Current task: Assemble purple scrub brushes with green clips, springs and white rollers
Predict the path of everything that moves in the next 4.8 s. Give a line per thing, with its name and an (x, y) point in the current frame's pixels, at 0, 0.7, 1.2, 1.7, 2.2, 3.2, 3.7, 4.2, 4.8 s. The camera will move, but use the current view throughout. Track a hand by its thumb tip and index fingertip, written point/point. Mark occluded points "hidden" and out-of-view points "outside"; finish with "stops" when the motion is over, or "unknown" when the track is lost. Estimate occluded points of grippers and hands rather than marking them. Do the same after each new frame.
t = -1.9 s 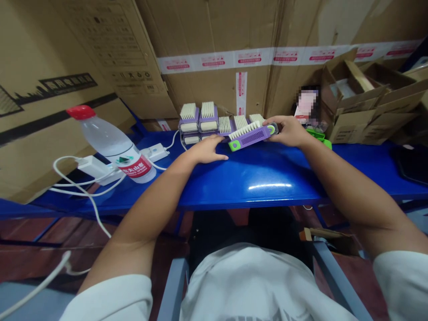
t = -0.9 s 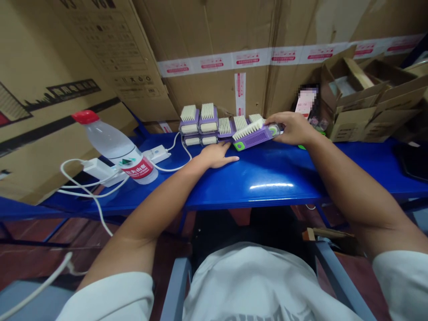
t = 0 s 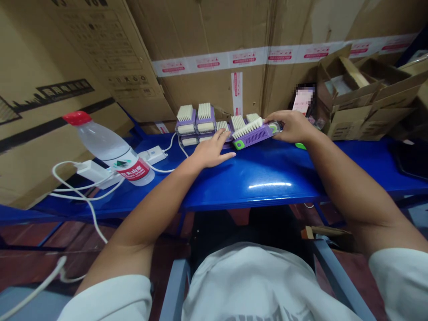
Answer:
purple scrub brush with green clip and roller: (254, 135) (255, 134) (253, 135) (238, 141) (231, 139) (225, 134) (222, 128) stops
purple scrub brush: (223, 131) (223, 154) (229, 171) (229, 180) stops
left hand: (234, 154)/(230, 133) (231, 147)/(229, 132) (227, 149)/(226, 150) (228, 149)/(225, 147) (229, 151)/(225, 139) (228, 153)/(228, 157) (229, 153)/(229, 146) (229, 153)/(227, 144) (217, 154)/(225, 155)
right hand: (271, 136)/(261, 126) (272, 135)/(262, 125) (268, 137)/(261, 128) (251, 149)/(247, 137) (243, 156)/(234, 144) (255, 138)/(256, 125) (253, 147)/(254, 123) (252, 147)/(254, 124) (246, 164)/(225, 151)

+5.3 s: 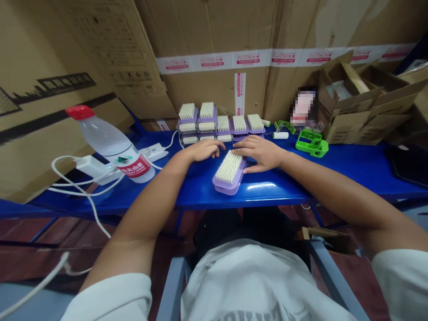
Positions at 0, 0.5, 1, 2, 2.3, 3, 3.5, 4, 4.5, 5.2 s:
purple scrub brush: (229, 172) (238, 153) (238, 152) (238, 151) (238, 151) (237, 151) (237, 152) (237, 151) (234, 173) (238, 170)
green plastic clip: (311, 146) (311, 146) (311, 146) (311, 146) (311, 146) (311, 146) (311, 146) (311, 146) (306, 150) (292, 146)
left hand: (216, 152)/(225, 153) (226, 148)/(225, 154) (229, 166)/(228, 151) (228, 165)/(229, 146) (227, 164)/(227, 149) (225, 164)/(227, 149) (227, 164)/(227, 150) (226, 164)/(227, 149) (223, 152)/(228, 150) (226, 171)/(225, 156)
right hand: (241, 175)/(228, 156) (242, 160)/(244, 142) (242, 160)/(238, 137) (262, 148)/(253, 127) (280, 119)/(279, 111) (298, 103)/(299, 93) (299, 108)/(298, 96) (290, 128)/(290, 126) (278, 145)/(285, 143) (277, 135)/(284, 131)

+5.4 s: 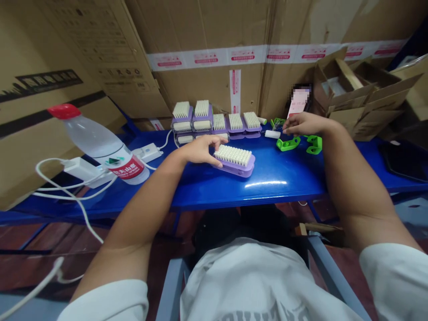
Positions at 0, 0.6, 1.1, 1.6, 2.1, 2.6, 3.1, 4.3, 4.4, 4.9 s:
purple scrub brush: (234, 160) (229, 152) stops
green plastic clip: (288, 144) (285, 146) (279, 143) (275, 147) (272, 146) (273, 146) (270, 146) stops
left hand: (222, 167)/(213, 151) (218, 169)/(223, 145) (224, 159)/(223, 148) (221, 167)/(224, 147) (222, 164)/(223, 146) (220, 166)/(223, 146) stops
right hand: (277, 136)/(283, 133) (283, 157)/(281, 148) (276, 152)/(274, 143) (276, 155)/(267, 140) (272, 159)/(262, 142) (272, 159)/(264, 144) (269, 159)/(261, 144) stops

